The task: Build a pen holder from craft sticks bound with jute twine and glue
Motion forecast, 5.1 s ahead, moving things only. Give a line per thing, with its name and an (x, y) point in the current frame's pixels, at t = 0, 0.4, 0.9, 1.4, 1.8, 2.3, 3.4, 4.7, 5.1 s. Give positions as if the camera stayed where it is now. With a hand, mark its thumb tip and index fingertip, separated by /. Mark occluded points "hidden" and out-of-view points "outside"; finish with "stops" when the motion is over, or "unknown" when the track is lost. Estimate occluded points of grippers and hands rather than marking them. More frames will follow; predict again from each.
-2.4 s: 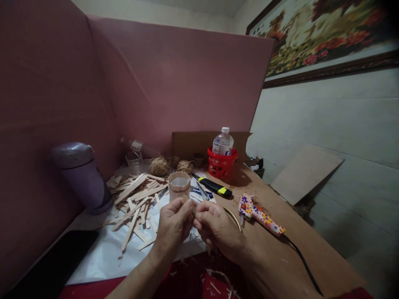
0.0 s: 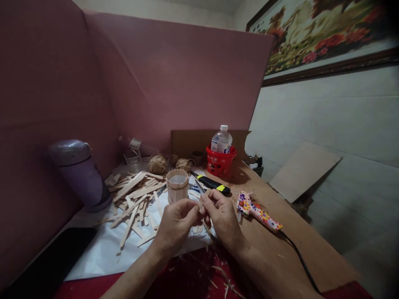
wooden craft stick: (203, 202) (204, 200) (206, 197) (204, 200) (207, 197) (204, 201) (211, 198) stops
left hand: (204, 206)/(206, 212) (199, 212)/(201, 220) (203, 207)/(205, 212) (198, 212)/(200, 219) (199, 206)/(203, 209) (194, 212)/(195, 220) (194, 203)/(196, 207) (199, 209)/(202, 205) (199, 212)/(199, 215)
right hand: (201, 194)/(204, 206) (199, 197)/(203, 211) (201, 195)/(204, 206) (201, 201)/(202, 213) (203, 194)/(205, 205) (202, 201)/(202, 211) (208, 192)/(210, 205) (214, 187)/(215, 200) (205, 195)/(206, 207)

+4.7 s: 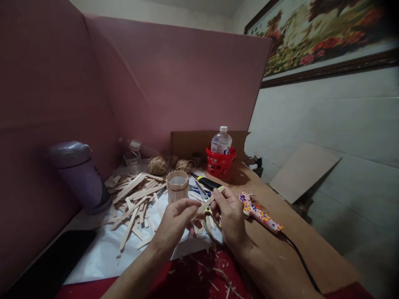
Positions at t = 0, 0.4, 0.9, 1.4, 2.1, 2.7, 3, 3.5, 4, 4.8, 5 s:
wooden craft stick: (210, 200) (208, 200) (207, 199) (201, 206) (200, 193) (202, 193) (203, 195) (204, 192) (209, 194) stops
left hand: (199, 210)/(202, 206) (199, 213)/(200, 216) (197, 214)/(201, 213) (187, 221)/(191, 217) (198, 202)/(198, 210) (199, 205)/(202, 209) (200, 205)/(199, 208) (197, 202)/(199, 208) (201, 208)/(204, 218) (201, 209)/(204, 219) (201, 212)/(203, 223)
right hand: (214, 188)/(215, 201) (205, 196)/(207, 208) (207, 193)/(209, 205) (200, 199)/(201, 212) (199, 204)/(196, 207) (200, 205)/(197, 208) (214, 192)/(210, 194) (201, 194)/(204, 194) (202, 194)/(203, 204) (203, 194)/(203, 204) (202, 196)/(203, 208)

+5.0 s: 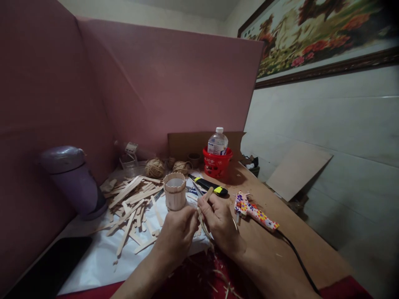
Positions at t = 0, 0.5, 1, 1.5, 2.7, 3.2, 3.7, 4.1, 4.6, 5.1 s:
left hand: (198, 214)/(201, 225) (197, 212)/(200, 212) (195, 215)/(198, 220) (194, 215)/(197, 221) (203, 210)/(201, 220) (200, 210)/(203, 217) (199, 208)/(202, 216) (201, 208)/(204, 218) (201, 213)/(205, 225) (195, 216)/(198, 228)
right hand: (200, 198)/(201, 210) (200, 195)/(201, 206) (200, 197)/(200, 209) (200, 199)/(200, 213) (209, 189)/(208, 199) (207, 188)/(204, 196) (208, 188)/(205, 197) (208, 188)/(205, 199) (206, 191)/(205, 203) (206, 192)/(204, 203)

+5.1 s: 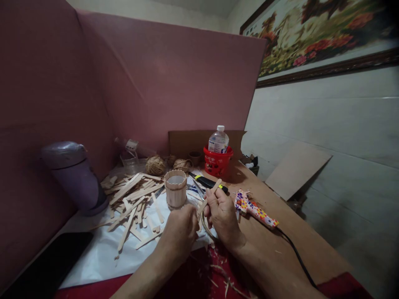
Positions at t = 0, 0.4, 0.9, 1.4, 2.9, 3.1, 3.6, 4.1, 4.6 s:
wooden craft stick: (211, 193) (212, 192) (211, 193) (213, 192) (202, 189) (203, 190) (200, 191) (199, 191) (199, 199)
left hand: (195, 213)/(199, 225) (202, 211)/(205, 218) (199, 211)/(201, 219) (199, 208)/(202, 213) (201, 203)/(201, 213) (202, 204)/(203, 214) (196, 206)/(199, 215) (197, 200)/(200, 208) (200, 202)/(203, 211)
right hand: (207, 189)/(205, 201) (206, 190)/(205, 202) (206, 189)/(205, 200) (209, 187)/(207, 199) (204, 190)/(202, 199) (203, 191)/(203, 197) (201, 193)/(200, 201) (204, 193)/(207, 183) (203, 191)/(204, 195)

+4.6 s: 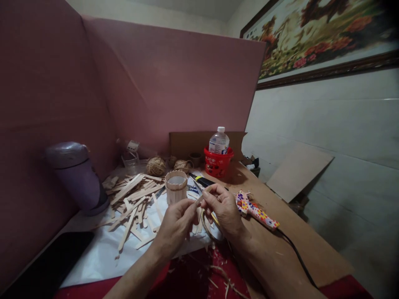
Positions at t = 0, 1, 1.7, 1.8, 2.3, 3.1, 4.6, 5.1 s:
wooden craft stick: (199, 199) (153, 173) hidden hidden hidden hidden hidden hidden
craft stick pen holder: (176, 187) (176, 187) (176, 187) (176, 187) (174, 187) (168, 182) hidden (171, 190)
left hand: (200, 202)/(203, 211) (150, 181)/(155, 186) (155, 181)/(158, 188) (156, 180)/(159, 184) (182, 197)/(168, 178) (177, 191)/(164, 179) unknown
right hand: (203, 191)/(205, 195) (210, 189)/(207, 194) (211, 183)/(212, 186) (215, 179)/(215, 179) (191, 162)/(189, 163) (179, 161)/(181, 155) unknown

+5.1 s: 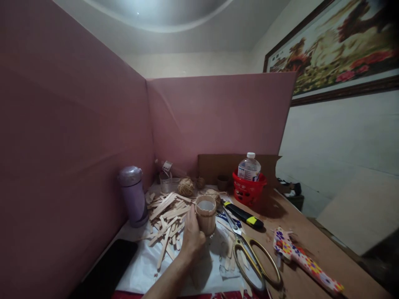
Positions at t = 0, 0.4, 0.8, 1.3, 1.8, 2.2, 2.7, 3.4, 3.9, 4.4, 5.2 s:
gold-handled scissors: (239, 234) (239, 234) (239, 234) (239, 234) (240, 233) (237, 235) (243, 225) (246, 228) (253, 220) (250, 223) (235, 225)
wooden craft stick: hidden hidden hidden hidden (178, 201) (181, 201) (183, 201) (221, 224) (237, 252) (238, 244) (215, 218)
left hand: (199, 234)/(198, 204) (194, 221)/(197, 208) (172, 209)/(171, 211) (172, 214)/(174, 214) (185, 200)/(182, 199) (190, 203)/(189, 200) (190, 198)/(192, 199) (227, 225)/(227, 228) (237, 235)/(245, 260) (245, 241)/(243, 252) (218, 220)/(217, 233)

